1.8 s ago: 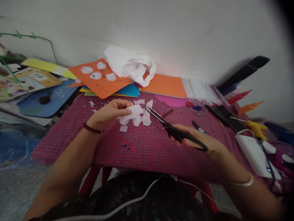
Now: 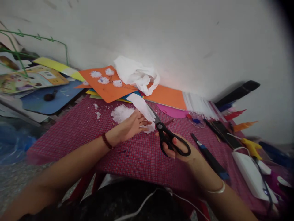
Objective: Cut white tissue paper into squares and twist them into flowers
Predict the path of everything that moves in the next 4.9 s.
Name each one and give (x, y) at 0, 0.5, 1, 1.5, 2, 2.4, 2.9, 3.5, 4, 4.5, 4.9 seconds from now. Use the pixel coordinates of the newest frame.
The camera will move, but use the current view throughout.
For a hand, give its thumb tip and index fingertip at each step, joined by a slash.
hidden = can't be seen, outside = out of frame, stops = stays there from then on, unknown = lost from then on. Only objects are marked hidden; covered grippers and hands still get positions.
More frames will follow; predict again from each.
black-handled scissors: (164, 133) (160, 139) (163, 138) (162, 140) (164, 140) (162, 138) (163, 135) (161, 138) (163, 155) stops
white tissue paper strip: (142, 107) (136, 109) (141, 116) (145, 124) (147, 122) (149, 127) (142, 121) (127, 110) (137, 110) (143, 120) (144, 123)
left hand: (139, 108)/(148, 118) (140, 113)/(138, 109) (145, 120)/(145, 113) (149, 127)/(147, 126) (143, 115)/(141, 113) (148, 124)/(144, 124) (140, 115)/(139, 113) (125, 104)/(124, 100) (133, 105)/(131, 103) (139, 113)/(137, 110) (139, 113)/(141, 115)
right hand: (174, 138)/(158, 137) (171, 150)/(155, 145) (175, 147)/(156, 145) (171, 145)/(153, 143) (170, 145)/(156, 143) (172, 146)/(158, 144) (172, 142)/(157, 139) (165, 149)/(154, 141) (168, 153)/(163, 140) (146, 123)/(144, 126) (151, 128)/(149, 128)

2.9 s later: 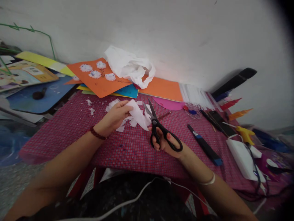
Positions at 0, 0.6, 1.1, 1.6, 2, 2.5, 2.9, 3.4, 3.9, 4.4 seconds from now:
black-handled scissors: (159, 127) (157, 131) (159, 146) (159, 145) (159, 145) (159, 145) (158, 145) (165, 144) (152, 122) (149, 121)
white tissue paper strip: (137, 114) (121, 104) (131, 104) (138, 113) (139, 117) (148, 123) (134, 107) (131, 108) (130, 105) (133, 106)
white tissue paper strip: hidden hidden hidden hidden (127, 122) (136, 133) stops
left hand: (135, 109)/(134, 107) (119, 98)/(118, 93) (127, 99)/(124, 97) (134, 106)/(131, 104) (134, 107)/(136, 108) (146, 128)/(143, 127) (136, 110)/(136, 108) (134, 107)/(134, 108) (131, 107)/(131, 111) (132, 109)/(134, 112)
right hand: (168, 134)/(154, 132) (161, 141)/(150, 134) (165, 145)/(159, 132) (141, 116)/(139, 119) (147, 121)/(145, 122) (146, 125)/(146, 127) (166, 149)/(161, 139) (170, 152)/(163, 139) (155, 133)/(146, 122) (151, 130)/(143, 122)

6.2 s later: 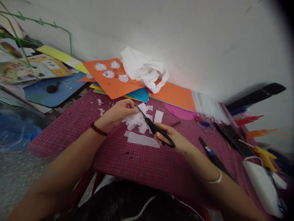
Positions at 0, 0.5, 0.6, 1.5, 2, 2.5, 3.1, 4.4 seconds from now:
black-handled scissors: (153, 128) (156, 122) (157, 123) (151, 125) (152, 123) (161, 128) (172, 124) (157, 126)
white tissue paper strip: (140, 110) (137, 107) (134, 101) (137, 105) hidden hidden hidden hidden
white tissue paper strip: (143, 140) (143, 140) (143, 140) (143, 140) (143, 140) (150, 141) (149, 135) (139, 107)
left hand: (140, 112)/(133, 108) (136, 111)/(132, 110) (134, 105)/(131, 105) (136, 109)/(133, 110) (131, 108)/(132, 106) (150, 139)/(152, 140) (150, 139)/(145, 139) (141, 113)/(140, 99)
right hand: (153, 135)/(148, 128) (157, 129)/(151, 125) (158, 131)/(151, 126) (152, 133)/(147, 129) (155, 129)/(152, 129) (163, 139)/(157, 131) (171, 135)/(162, 124) (159, 130)/(151, 128)

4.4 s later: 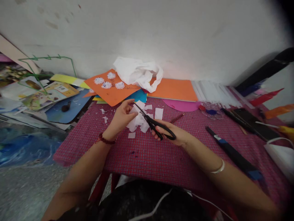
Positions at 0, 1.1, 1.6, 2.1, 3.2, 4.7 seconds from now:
black-handled scissors: (153, 123) (151, 125) (155, 123) (153, 124) (153, 124) (160, 114)
white tissue paper strip: (137, 109) (134, 109) (136, 109) (130, 105) (128, 105) hidden
left hand: (139, 114)/(136, 102) (136, 114)/(135, 101) (134, 111)/(134, 111) (130, 107)/(126, 109) (129, 106)/(127, 107) (135, 113)/(136, 109)
right hand: (155, 127)/(151, 127) (154, 130)/(149, 129) (154, 126)/(153, 125) (154, 129)/(151, 129) (154, 129)/(151, 128) (174, 121)/(158, 121)

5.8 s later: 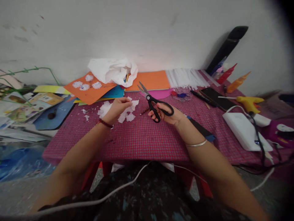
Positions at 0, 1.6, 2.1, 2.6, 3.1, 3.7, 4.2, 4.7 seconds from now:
black-handled scissors: (153, 103) (152, 120) (145, 123) (126, 119) (128, 113) (126, 110) (128, 115) (129, 111)
wide white tissue paper strip: (134, 106) (116, 104) (110, 102) (108, 117) (113, 111) (113, 110) (113, 110) (112, 108)
left hand: (132, 104)/(131, 104) (109, 93)/(107, 94) (95, 99)/(101, 104) (98, 112)/(102, 115) (113, 106)/(113, 112) (112, 112)/(113, 113) (112, 114)/(113, 115) (111, 111)/(111, 112)
right hand: (157, 104)/(151, 106) (157, 126)/(148, 119) (151, 133)/(142, 128) (129, 124)/(125, 121) (125, 122)/(123, 112) (129, 112)/(126, 114) (126, 122)/(123, 117) (126, 115)/(126, 114)

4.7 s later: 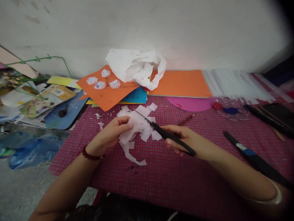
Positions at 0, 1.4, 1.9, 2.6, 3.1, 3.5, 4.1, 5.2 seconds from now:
black-handled scissors: (162, 132) (159, 136) (162, 133) (158, 135) (161, 130) (162, 133) (158, 141) (163, 134)
wide white tissue paper strip: (135, 120) (134, 121) (124, 112) (133, 121) hidden hidden hidden hidden
narrow curved white tissue strip: (129, 157) (129, 157) (129, 157) (129, 157) (129, 157) (122, 127) (128, 129) (129, 122)
left hand: (135, 127)/(134, 126) (134, 126)/(131, 126) (126, 119)/(123, 119) (134, 125)/(131, 126) (128, 159)/(135, 148) (124, 120)/(121, 123) (131, 123)/(128, 127) (131, 126)/(130, 127)
right hand: (162, 142)/(155, 133) (164, 145)/(157, 141) (168, 144)/(156, 139) (162, 147)/(155, 140) (167, 136)/(165, 140) (172, 146)/(157, 135) (163, 159)/(150, 140) (164, 145)/(155, 135)

